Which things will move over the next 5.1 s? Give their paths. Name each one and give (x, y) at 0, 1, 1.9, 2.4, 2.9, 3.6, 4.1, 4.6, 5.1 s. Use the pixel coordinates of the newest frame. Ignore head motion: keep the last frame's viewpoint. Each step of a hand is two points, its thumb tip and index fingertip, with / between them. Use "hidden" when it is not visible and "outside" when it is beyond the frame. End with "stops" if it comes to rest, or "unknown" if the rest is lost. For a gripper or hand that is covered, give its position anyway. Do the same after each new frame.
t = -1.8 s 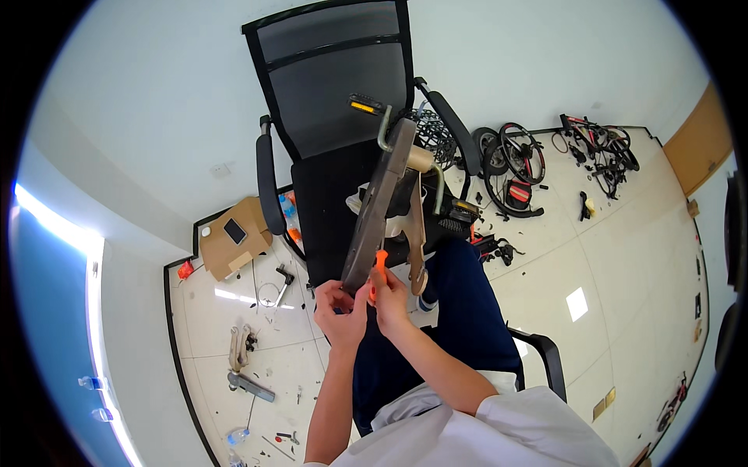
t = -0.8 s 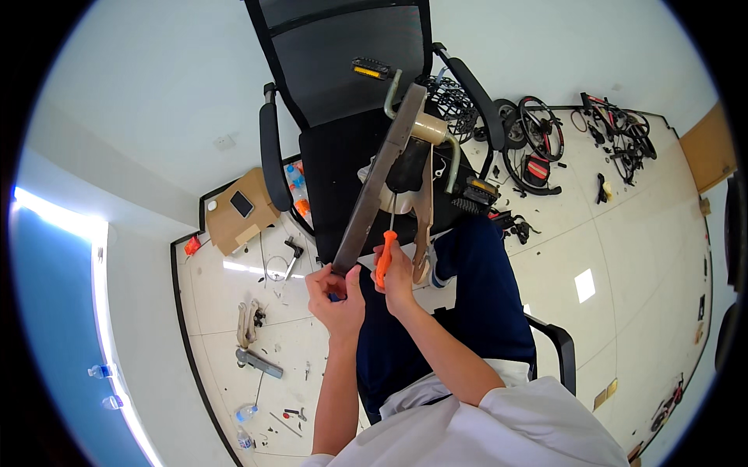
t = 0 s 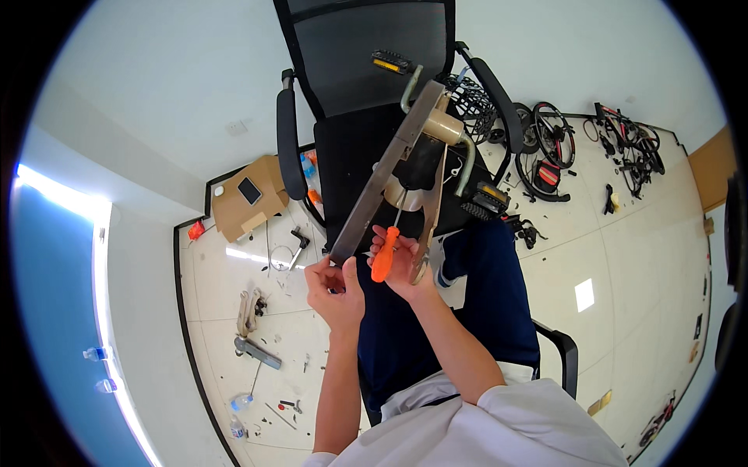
orange-handled screwdriver: (390, 238) (375, 249) (371, 236) (375, 235) (388, 227) (391, 220) (382, 231) (374, 232) (374, 231)
small bike frame with chain guard and pedals: (411, 161) (403, 163) (408, 166) (413, 168) (358, 207) (424, 146) (426, 166) (414, 166) (416, 167)
left hand: (348, 259)/(331, 260) (327, 256)/(311, 253) (354, 259)/(362, 269) (366, 266)/(359, 244) (376, 244)/(378, 238) (383, 234)/(381, 231) (356, 247)/(374, 251) (359, 253)/(366, 252) (353, 249)/(364, 254)
right hand: (402, 236)/(382, 229) (380, 235)/(375, 232) (384, 235)/(373, 228) (386, 238)/(372, 239) (396, 223)/(382, 225) (417, 211)/(403, 214) (386, 227)/(381, 226) (379, 232)/(374, 233) (391, 243)/(382, 242)

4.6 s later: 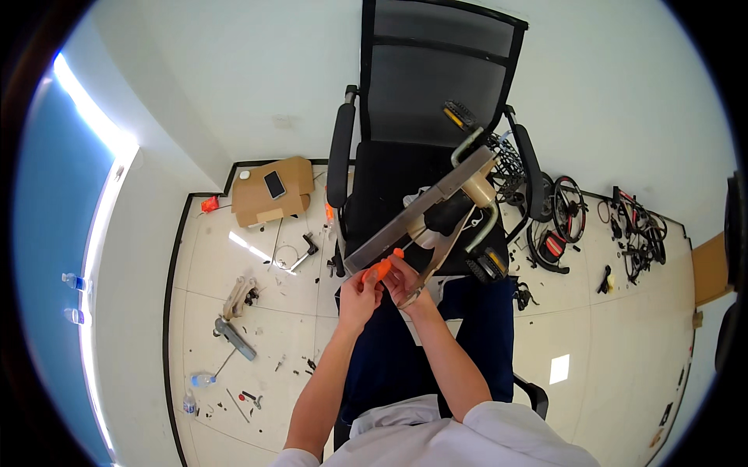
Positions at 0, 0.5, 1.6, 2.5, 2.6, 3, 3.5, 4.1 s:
left hand: (375, 271)/(380, 273) (371, 266)/(378, 274) (363, 270)/(367, 276) (363, 271)/(375, 287) (361, 270)/(374, 288) (376, 283)/(366, 270) (373, 288)/(366, 276) (369, 274)/(376, 285)

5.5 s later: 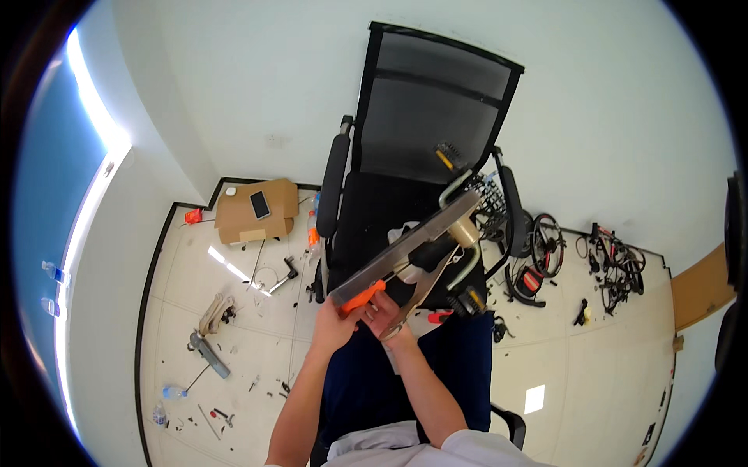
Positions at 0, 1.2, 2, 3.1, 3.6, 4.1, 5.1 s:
left hand: (359, 309)/(350, 297) (362, 310)/(358, 303) (348, 302)/(353, 312) (350, 302)/(353, 309) (347, 296)/(352, 304) (351, 300)/(354, 308) (355, 310)/(351, 297)

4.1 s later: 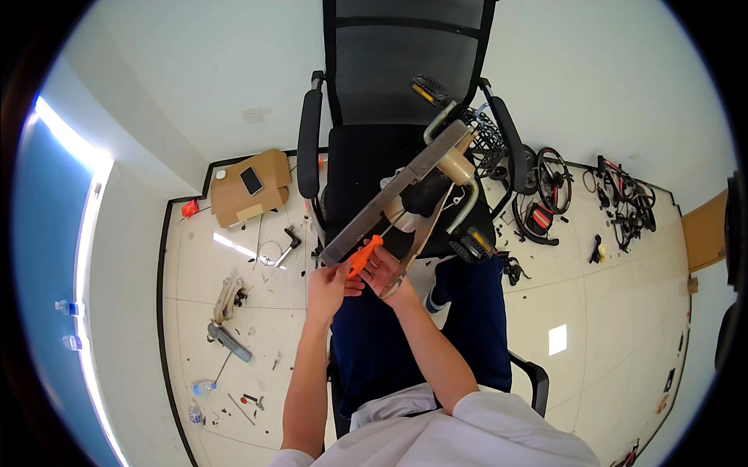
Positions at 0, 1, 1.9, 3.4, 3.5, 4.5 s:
left hand: (347, 261)/(353, 269) (354, 271)/(349, 258) (355, 268)/(357, 272) (357, 283)/(354, 270) stops

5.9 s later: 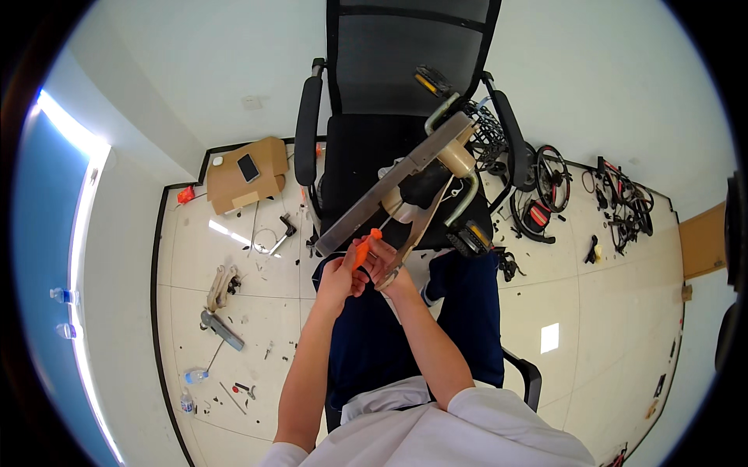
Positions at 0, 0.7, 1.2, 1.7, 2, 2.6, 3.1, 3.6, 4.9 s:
left hand: (352, 246)/(364, 261) (359, 234)/(372, 242) (367, 237)/(374, 244) (365, 245)/(366, 242) (363, 246)/(366, 240) (362, 240)/(372, 245) (364, 243)/(372, 251) (348, 235)/(362, 245) (343, 247)/(347, 254)
right hand: (373, 240)/(369, 235) (426, 238)/(405, 231) (414, 228)/(401, 227) (413, 227)/(399, 227) (423, 227)/(398, 227) (392, 239)/(374, 229) (387, 233)/(375, 223) (373, 239)/(367, 226) (372, 232)/(363, 230)

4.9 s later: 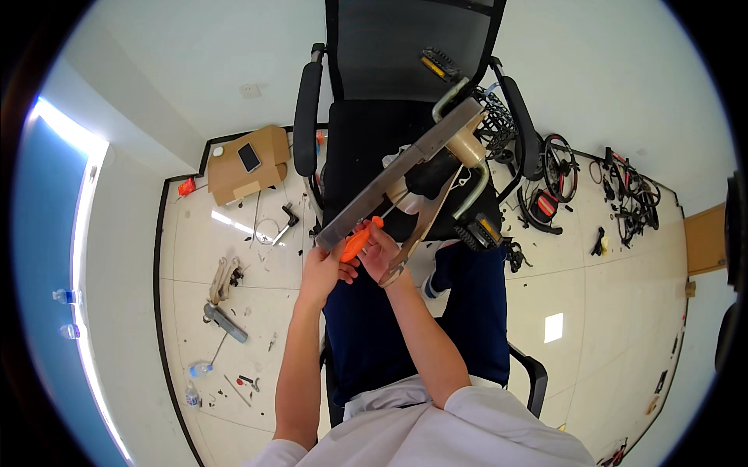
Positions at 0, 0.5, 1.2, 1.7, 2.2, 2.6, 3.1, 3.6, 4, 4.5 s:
left hand: (345, 240)/(349, 247) (345, 238)/(351, 243) (354, 239)/(355, 243) (356, 243)/(348, 232) (353, 235)/(353, 235) (354, 239)/(340, 229) (353, 237)/(344, 233) (362, 248)/(355, 238) (357, 245)/(350, 238) (358, 243)/(353, 236)

